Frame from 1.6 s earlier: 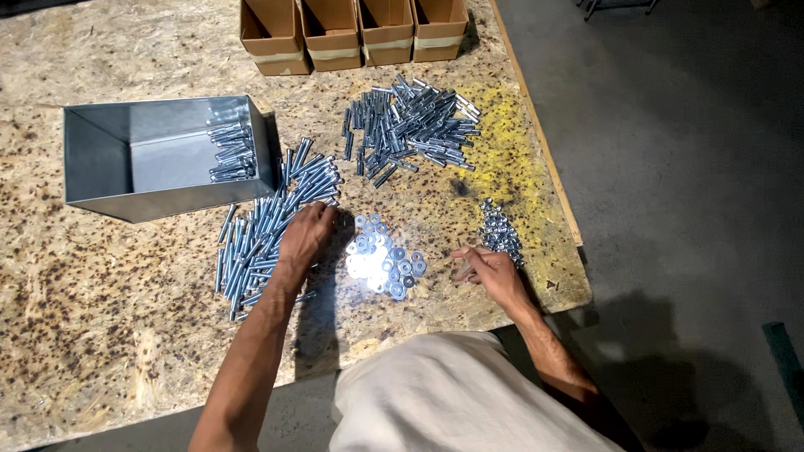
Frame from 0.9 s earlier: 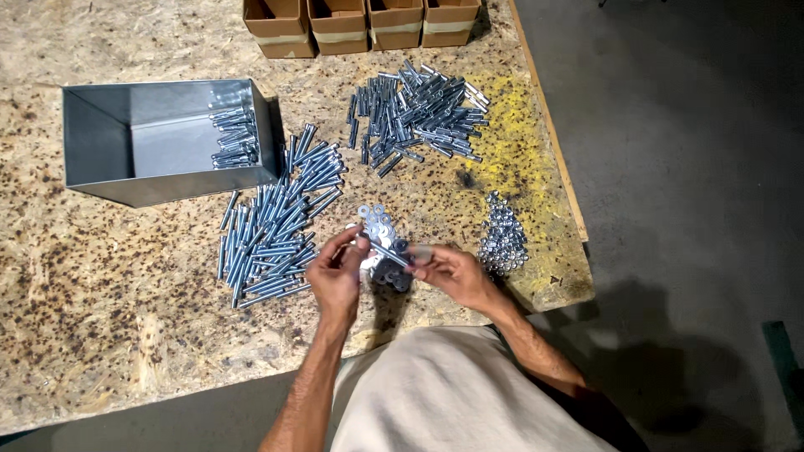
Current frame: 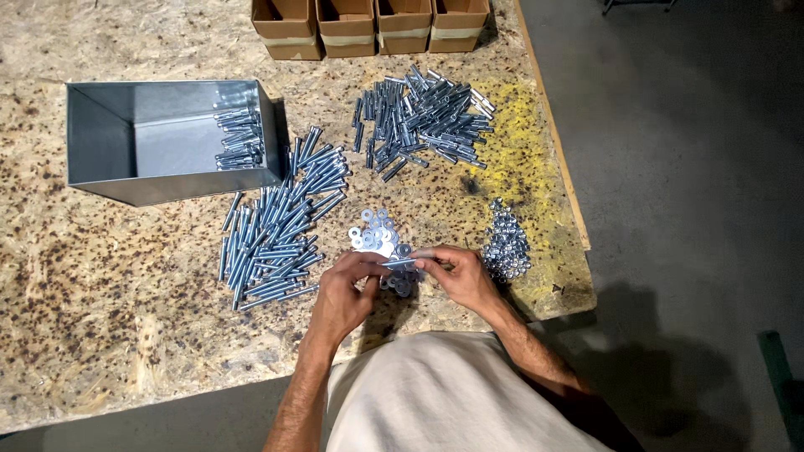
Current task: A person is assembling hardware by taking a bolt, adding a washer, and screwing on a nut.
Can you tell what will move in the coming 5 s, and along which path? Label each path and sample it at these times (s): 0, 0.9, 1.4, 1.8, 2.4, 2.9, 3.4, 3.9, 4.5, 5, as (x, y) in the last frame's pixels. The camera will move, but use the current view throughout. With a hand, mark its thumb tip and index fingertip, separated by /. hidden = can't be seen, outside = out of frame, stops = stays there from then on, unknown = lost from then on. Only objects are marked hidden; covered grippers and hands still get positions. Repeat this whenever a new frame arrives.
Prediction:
long steel bolt: (394, 264) (387, 247) (383, 240) (385, 240) (385, 245) (391, 244) (398, 236) (398, 252) (385, 254) (390, 250)
slotted metal sleeve: hidden (415, 162) (421, 185) (436, 227) (433, 229) (412, 239) (410, 234) (404, 249) (389, 253) (394, 249)
left hand: (377, 276)/(389, 275) (368, 267)/(387, 258) (364, 253)/(379, 245) (367, 253)/(375, 241) (372, 256)/(375, 248) (379, 255)/(382, 243) (388, 249)/(385, 226) (385, 261)/(389, 252) (368, 266)/(371, 257) (376, 261)/(379, 252)
right hand: (418, 262)/(412, 254) (417, 174)/(420, 164) (427, 190)/(431, 175) (447, 233)/(450, 217) (441, 232)/(443, 216) (421, 246)/(419, 231) (413, 241)/(420, 225) (411, 257)/(414, 241) (437, 263)/(431, 263) (429, 260)/(429, 250)

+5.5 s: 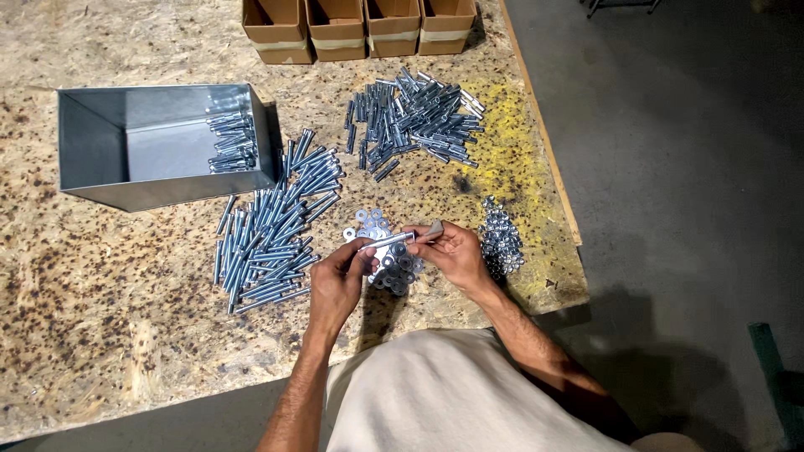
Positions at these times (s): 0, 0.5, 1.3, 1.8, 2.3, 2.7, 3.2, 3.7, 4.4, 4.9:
long steel bolt: (386, 242) (392, 244) (382, 247) (384, 246) (393, 243) (395, 248) (398, 250) (398, 245) (399, 244) (262, 159)
slotted metal sleeve: (392, 240) (397, 243) (386, 246) (389, 244) (398, 242) (400, 247) (402, 249) (402, 244) (403, 242) (266, 158)
flat steel washer: (413, 236) (415, 239) (403, 241) (406, 241) (415, 239) (418, 243) (421, 248) (420, 241) (422, 238) (283, 151)
small hex nut: hidden hidden hidden (444, 234) (423, 238) (424, 242) (427, 247) (426, 240) (427, 237) (288, 149)
left hand: (368, 251)/(372, 246) (375, 252)/(380, 246) (362, 257)/(368, 249) (367, 254)/(373, 249) (376, 255)/(379, 248) (378, 259)/(380, 250) (380, 259)/(384, 253) (378, 256)/(382, 248) (382, 261)/(382, 249) (248, 169)/(253, 166)
right hand: (410, 249)/(416, 238) (413, 253)/(414, 229) (477, 250)/(477, 242) (444, 243)/(444, 231) (427, 246)/(424, 233) (426, 247)/(424, 232) (431, 244)/(428, 253) (434, 240)/(436, 241) (431, 243)/(426, 233) (423, 224)/(423, 205)

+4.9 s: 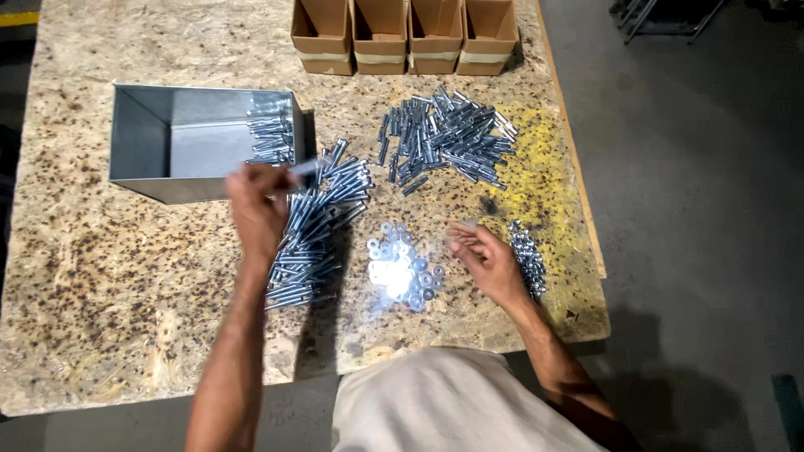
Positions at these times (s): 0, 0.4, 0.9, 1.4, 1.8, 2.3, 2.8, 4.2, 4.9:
long steel bolt: (303, 168) (251, 155) hidden hidden hidden hidden hidden hidden hidden
slotted metal sleeve: (306, 167) (258, 155) hidden hidden hidden hidden hidden hidden hidden
long steel bolt: hidden hidden hidden hidden hidden (314, 192) (395, 270) (385, 254) (404, 243)
slotted metal sleeve: hidden hidden hidden hidden hidden hidden hidden (489, 186) (458, 240)
left hand: (289, 177)/(293, 174) (225, 151)/(232, 143) (231, 146)/(228, 143) (333, 199)/(339, 194) (331, 196)/(336, 190) (317, 204)/(313, 184) (383, 268)/(371, 256) (372, 259)/(365, 245) (391, 249)/(382, 237)
right hand: (453, 246)/(454, 226) (454, 243)/(453, 229) (455, 238)/(451, 228) (439, 262)/(436, 259) (440, 294)/(440, 293) (434, 305)/(436, 303) (483, 269)/(483, 263) (491, 197)/(495, 183) (470, 247)/(481, 219)

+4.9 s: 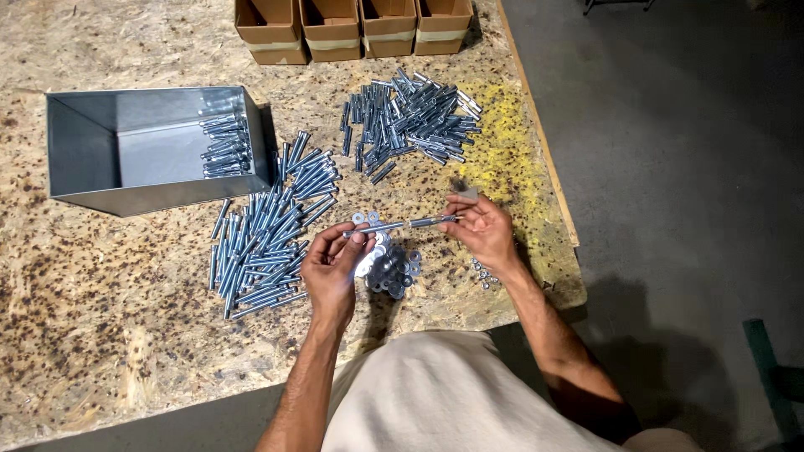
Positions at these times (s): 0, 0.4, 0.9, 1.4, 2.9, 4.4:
long steel bolt: (373, 230) (393, 236) (365, 238) (366, 241) (361, 239) (368, 240)
slotted metal sleeve: (428, 221) (401, 234) (370, 237) (371, 240) (366, 238) (374, 239)
flat steel washer: hidden hidden hidden hidden (418, 258) (422, 234)
left hand: (360, 237)/(350, 226) (377, 243)/(376, 226) (345, 242)/(344, 232) (347, 246)/(345, 234) (344, 246)/(340, 234) (354, 247)/(349, 234)
right hand: (441, 227)/(450, 197) (408, 243)/(414, 217) (476, 196)/(477, 186) (482, 244)/(479, 238) (418, 263)/(417, 253) (429, 242)/(429, 229)

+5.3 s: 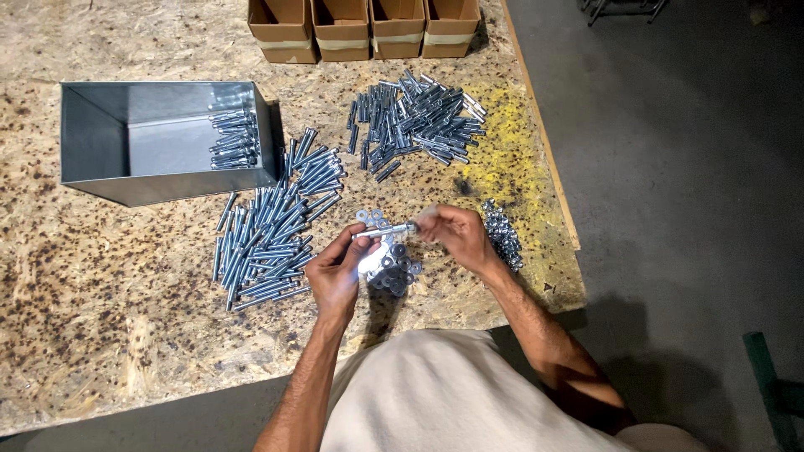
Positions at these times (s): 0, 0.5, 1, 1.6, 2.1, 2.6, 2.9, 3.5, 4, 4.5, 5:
long steel bolt: (382, 232) (382, 232) (382, 230) (389, 231) (309, 191) (218, 134) (224, 125) hidden hidden hidden hidden
slotted metal sleeve: (389, 231) (391, 230) (390, 228) (395, 228) (314, 189) (225, 133) (231, 125) hidden hidden hidden hidden
flat steel washer: (408, 227) (410, 227) (409, 224) (411, 225) (333, 186) hidden hidden hidden hidden hidden hidden
small hex nut: (415, 227) (415, 227) (414, 223) (416, 224) (338, 184) hidden hidden hidden hidden hidden hidden
left hand: (366, 241)/(359, 226) (368, 241)/(362, 226) (368, 239)/(363, 224) (376, 244)/(373, 230) (304, 195)/(302, 186) (210, 130)/(209, 127) (216, 129)/(215, 120) (176, 87)/(172, 81) (334, 196)/(333, 187) (334, 179)/(333, 180) (333, 200)/(329, 187)
right hand: (424, 223)/(420, 228) (415, 233)/(412, 221) (420, 234)/(417, 235) (421, 226)/(417, 214) (444, 211)/(441, 198) (443, 218)/(435, 211) (437, 220)/(430, 209) (441, 217)/(435, 211) (439, 217)/(432, 212) (442, 223)/(434, 218) (398, 182)/(390, 172)

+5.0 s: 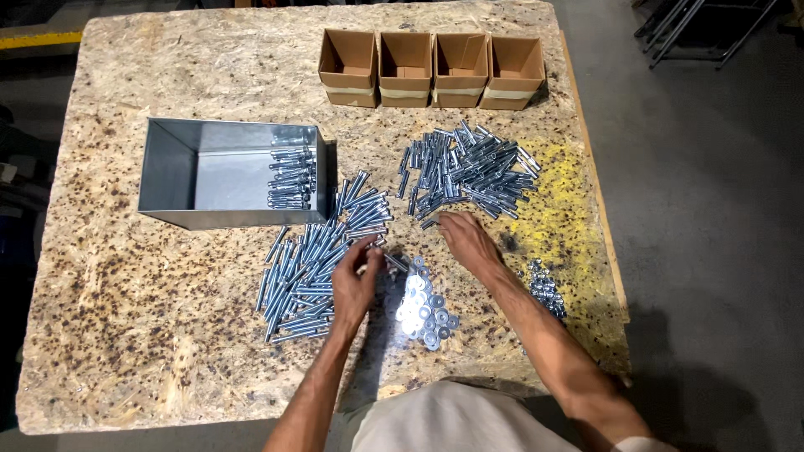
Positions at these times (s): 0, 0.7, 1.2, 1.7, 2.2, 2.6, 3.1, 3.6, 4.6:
long steel bolt: (389, 259) (405, 250) (416, 253) (398, 270) (399, 269) (400, 270) (406, 272) (419, 274) (419, 270)
slotted metal sleeve: (431, 222) (431, 248) (423, 254) (402, 269) (402, 268) (403, 268) (409, 271) (424, 273) (422, 270)
flat steel washer: hidden hidden hidden hidden hidden (452, 290) (443, 279) (441, 270) (440, 269)
left hand: (381, 254)/(378, 238) (390, 254)/(384, 245) (401, 255)/(396, 246) (376, 272)/(371, 263) (378, 273)/(372, 264) (378, 273)/(372, 264) (386, 276)/(381, 267) (400, 276)/(394, 266) (396, 274)/(391, 263)
right hand: (443, 232)/(437, 222) (445, 253)/(446, 249) (439, 254)/(446, 236) (520, 281)/(515, 272) (506, 278)/(504, 271) (448, 300)/(450, 292) (447, 277)/(452, 269) (438, 284)/(441, 261) (451, 279)/(452, 260)

